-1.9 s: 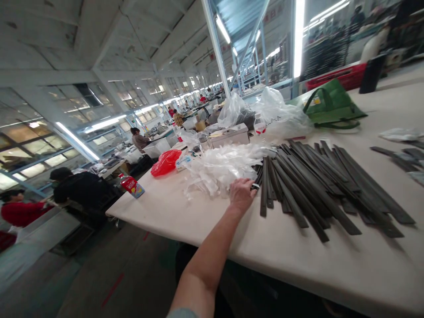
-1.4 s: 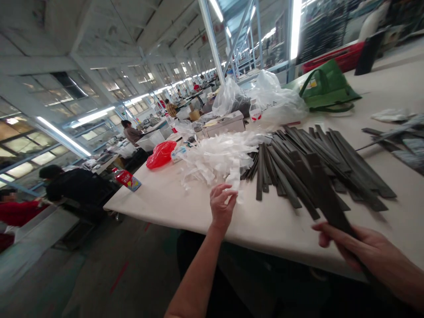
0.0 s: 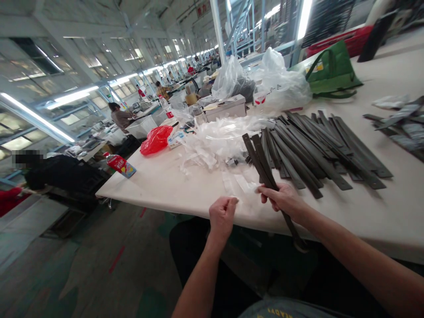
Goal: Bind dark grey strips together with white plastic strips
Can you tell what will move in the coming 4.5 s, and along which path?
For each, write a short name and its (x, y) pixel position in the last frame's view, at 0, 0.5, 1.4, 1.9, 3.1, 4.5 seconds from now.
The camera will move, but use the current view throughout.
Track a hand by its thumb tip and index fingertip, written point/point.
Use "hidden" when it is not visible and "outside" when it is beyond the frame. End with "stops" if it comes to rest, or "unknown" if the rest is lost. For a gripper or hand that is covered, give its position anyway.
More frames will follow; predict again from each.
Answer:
bunch of dark grey strips: (273, 187) (275, 196) (312, 246) (315, 242) (300, 220) hidden
translucent white plastic strip: (231, 187) (235, 185) (241, 181) (242, 183) (293, 219) hidden
translucent white plastic strip: hidden hidden hidden hidden (243, 188) (244, 199)
left hand: (233, 199)/(236, 201) (260, 194)/(263, 199) (240, 175)/(241, 182) (241, 176)/(241, 183) (279, 201)/(282, 204) (237, 198)/(244, 193)
right hand: (258, 188)/(258, 193) (264, 200)/(272, 214) (316, 256)/(300, 257) (313, 253)/(301, 253) (298, 231)/(290, 238) unknown

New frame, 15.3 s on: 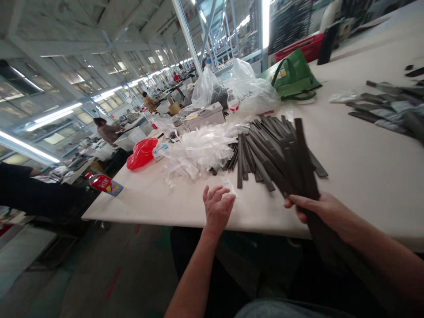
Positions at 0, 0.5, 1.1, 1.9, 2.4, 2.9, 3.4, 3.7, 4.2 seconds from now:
bunch of dark grey strips: (310, 199) (256, 207) (254, 205) (287, 227) (270, 222) (249, 207) (254, 214) (257, 222) (266, 222)
translucent white plastic strip: (231, 189) (237, 200) (253, 223) (229, 192) (230, 199) (237, 207) (246, 216) (251, 222) (249, 217)
left hand: (233, 197)/(234, 197) (233, 222)/(232, 217) (247, 220)/(253, 224) (229, 194)/(232, 197) (240, 203)/(242, 206) (242, 213)/(245, 216) (237, 213)/(245, 215) (220, 200)/(226, 200) (231, 201)/(233, 202)
right hand: (287, 193)/(286, 205) (238, 206)/(241, 201) (247, 213)/(246, 209) (274, 237)/(278, 241) (262, 230)/(262, 228) unknown

